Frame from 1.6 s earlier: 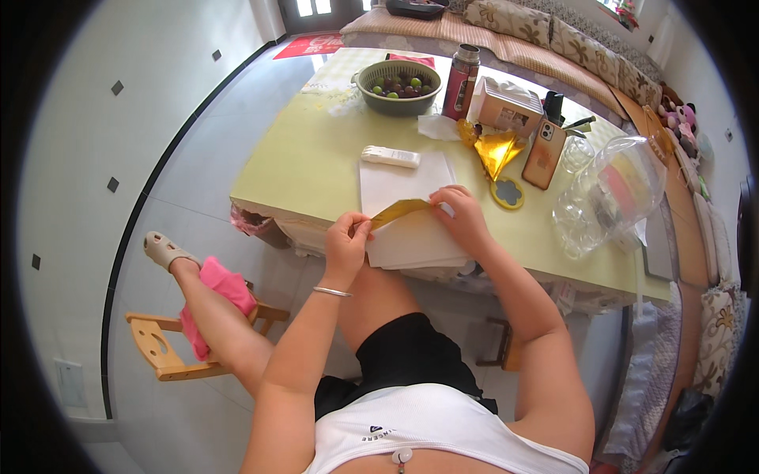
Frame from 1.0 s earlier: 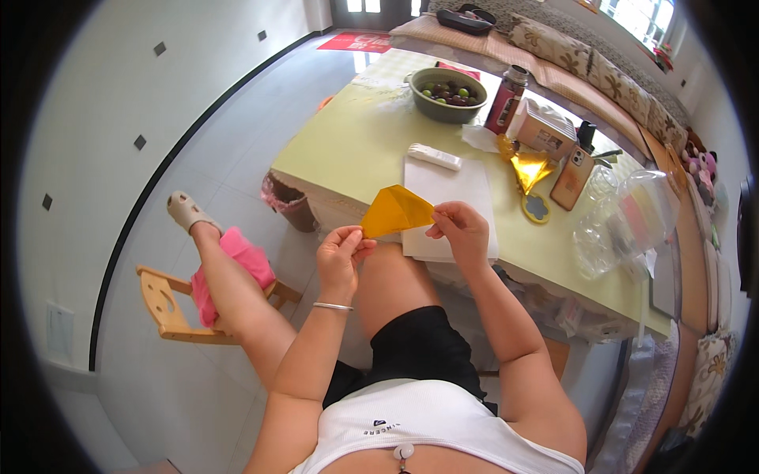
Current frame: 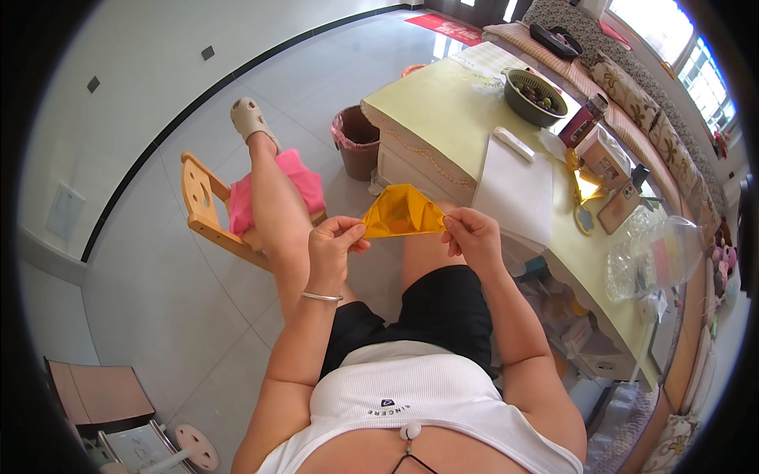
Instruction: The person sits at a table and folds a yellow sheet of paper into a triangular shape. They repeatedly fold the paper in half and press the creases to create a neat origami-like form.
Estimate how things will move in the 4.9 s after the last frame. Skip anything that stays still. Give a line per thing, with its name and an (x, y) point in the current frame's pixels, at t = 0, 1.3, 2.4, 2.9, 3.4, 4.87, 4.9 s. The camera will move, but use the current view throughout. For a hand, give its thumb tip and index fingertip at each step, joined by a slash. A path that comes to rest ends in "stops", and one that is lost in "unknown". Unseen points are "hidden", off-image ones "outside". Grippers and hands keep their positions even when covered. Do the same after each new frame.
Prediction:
folded gold foil paper: (402, 212) (586, 188) hidden (592, 183) stops
left hand: (360, 223)/(360, 222) (453, 253)/(456, 242) (453, 253)/(457, 242) (452, 253)/(456, 242) (468, 186)/(490, 181) (474, 182)/(493, 186) (474, 182)/(494, 186)
right hand: (447, 219)/(443, 225) (601, 176)/(604, 179) (571, 168)/(584, 164) (522, 222)/(526, 213) (520, 217)/(520, 209) (514, 209)/(516, 205) (515, 207)/(517, 205)

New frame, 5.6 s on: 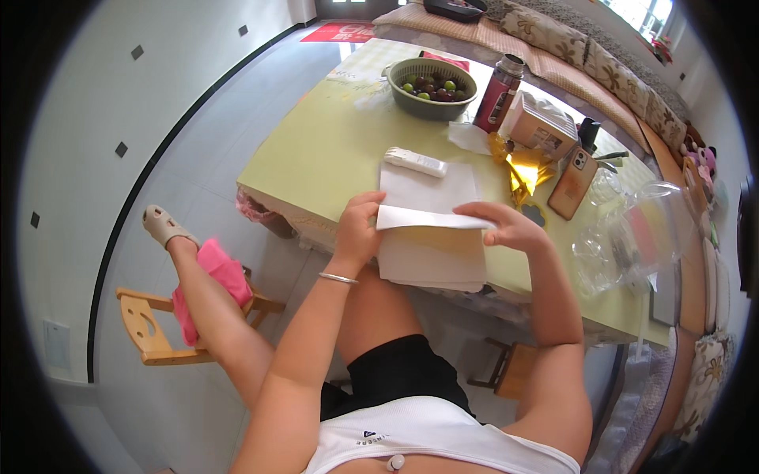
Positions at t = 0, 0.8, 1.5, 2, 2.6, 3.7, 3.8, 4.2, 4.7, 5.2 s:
left hand: (391, 214)/(386, 205) (384, 213)/(375, 224) (383, 211)/(375, 223) (400, 205)/(407, 188) (418, 269)/(426, 218) (387, 202)/(388, 203) (385, 202)/(385, 205) (385, 216)/(374, 225) (385, 212)/(384, 191) (407, 242)/(422, 218)
right hand: (477, 238)/(458, 212) (469, 213)/(477, 224) (469, 213)/(477, 221) (470, 214)/(477, 221) (418, 260)/(428, 216) (475, 204)/(472, 204) (476, 203)/(473, 209) (476, 216)/(477, 224) (474, 220)/(477, 227) (475, 222)/(478, 228)

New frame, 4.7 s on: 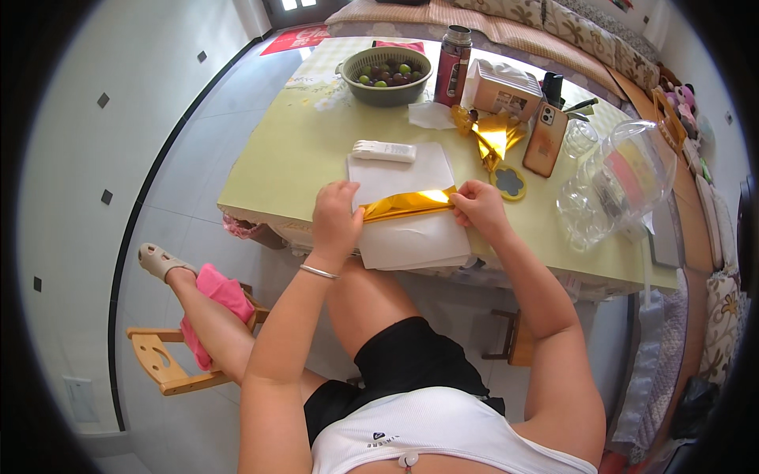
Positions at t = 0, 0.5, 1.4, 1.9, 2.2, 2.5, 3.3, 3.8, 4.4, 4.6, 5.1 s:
gold foil sheet with white back: (408, 205) (411, 206) (409, 205) (409, 207) (407, 208) (404, 207) (420, 180) (416, 208) (410, 219) (410, 214) (410, 213)
left hand: (359, 203)/(355, 183) (388, 228)/(397, 202) (421, 257)/(406, 206) (418, 263)/(398, 209) (401, 258)/(370, 215) (390, 234)/(372, 216) (373, 175)/(381, 169) (414, 259)/(412, 237) (381, 224)/(376, 223) (373, 209)/(365, 211) (419, 258)/(403, 213)
right hand: (450, 194)/(455, 200) (451, 196)/(456, 202) (454, 200)/(458, 203) (415, 246)/(424, 199) (444, 223)/(448, 197) (450, 211)/(450, 203) (441, 193)/(452, 136) (439, 246)/(439, 242) (436, 208)/(442, 213) (435, 197)/(448, 197) (429, 195)/(444, 196)

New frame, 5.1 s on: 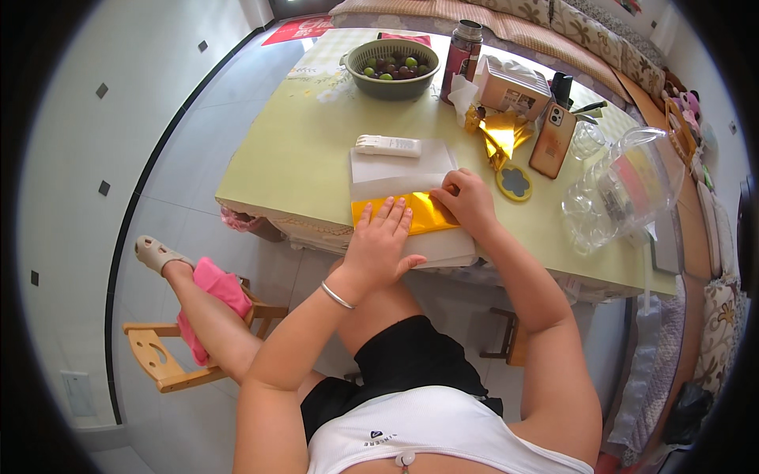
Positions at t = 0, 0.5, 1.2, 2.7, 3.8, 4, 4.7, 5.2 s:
gold foil sheet with white back: (414, 210) (415, 210) (409, 213) (397, 192) (395, 191) (391, 191) (390, 201) (397, 213)
left hand: (422, 256)/(407, 210) (423, 262)/(410, 214) (385, 245)/(381, 210) (411, 211)/(401, 216) (407, 205)/(400, 208) (385, 221)/(384, 210) (357, 221)/(364, 211) (377, 232)/(378, 226)
right hand: (434, 192)/(448, 193) (436, 194)/(448, 189) (432, 252)/(441, 203) (428, 202)/(438, 197) (411, 253)/(414, 198) (415, 261)/(397, 215) (430, 247)/(417, 223) (400, 238)/(416, 229)

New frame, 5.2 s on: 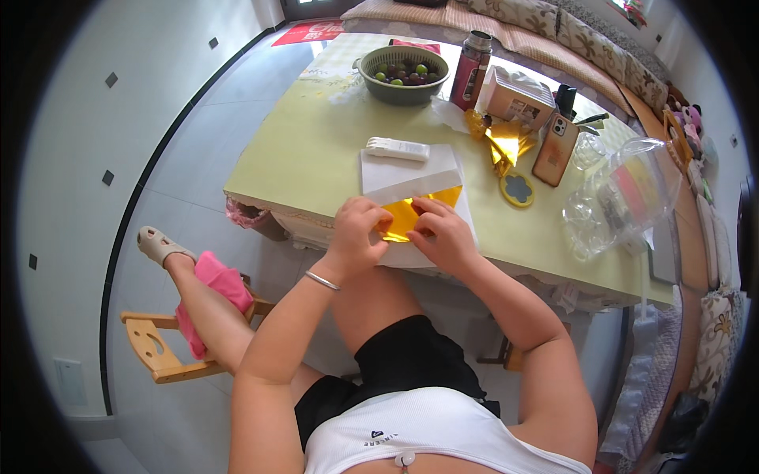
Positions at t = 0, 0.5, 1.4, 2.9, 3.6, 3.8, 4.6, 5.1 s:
gold foil sheet with white back: (404, 213) (404, 213) (407, 208) (407, 211) (419, 213) stops
left hand: (384, 231)/(385, 225) (383, 228)/(376, 213) (380, 220)/(382, 208) (390, 232)/(394, 212) (405, 210)/(391, 184) (404, 209)/(400, 191) (425, 274)/(428, 224) (397, 244)/(395, 209)
right hand: (406, 238)/(422, 230) (404, 237)/(416, 224) (413, 226)/(420, 225) (413, 223)/(408, 203) (436, 202)/(424, 156) (433, 207)/(413, 178) (430, 227)/(432, 184) (436, 247)/(433, 188)

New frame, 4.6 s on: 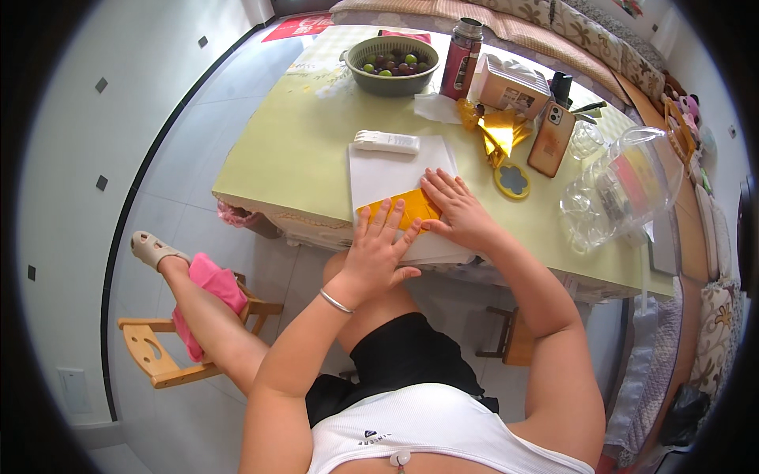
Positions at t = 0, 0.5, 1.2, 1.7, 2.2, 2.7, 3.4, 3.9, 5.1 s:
gold foil sheet with white back: (409, 210) (408, 212) (368, 221) (286, 314) (264, 366) (281, 361) (391, 220) (500, 126) (500, 134)
left hand: (418, 270)/(420, 219) (388, 240)/(385, 204) (328, 235)/(323, 233) (270, 314)/(269, 308) (258, 359)/(257, 357) (287, 357)/(282, 355) (369, 299)/(366, 286) (379, 309)/(380, 301) (359, 291)/(362, 283)
right hand: (423, 222)/(424, 178) (428, 242)/(424, 182) (424, 219)/(423, 211) (356, 281)/(349, 277) (316, 320)/(316, 324) (323, 312)/(325, 309) (406, 232)/(405, 228) (515, 131)/(515, 132) (420, 235)/(416, 219)

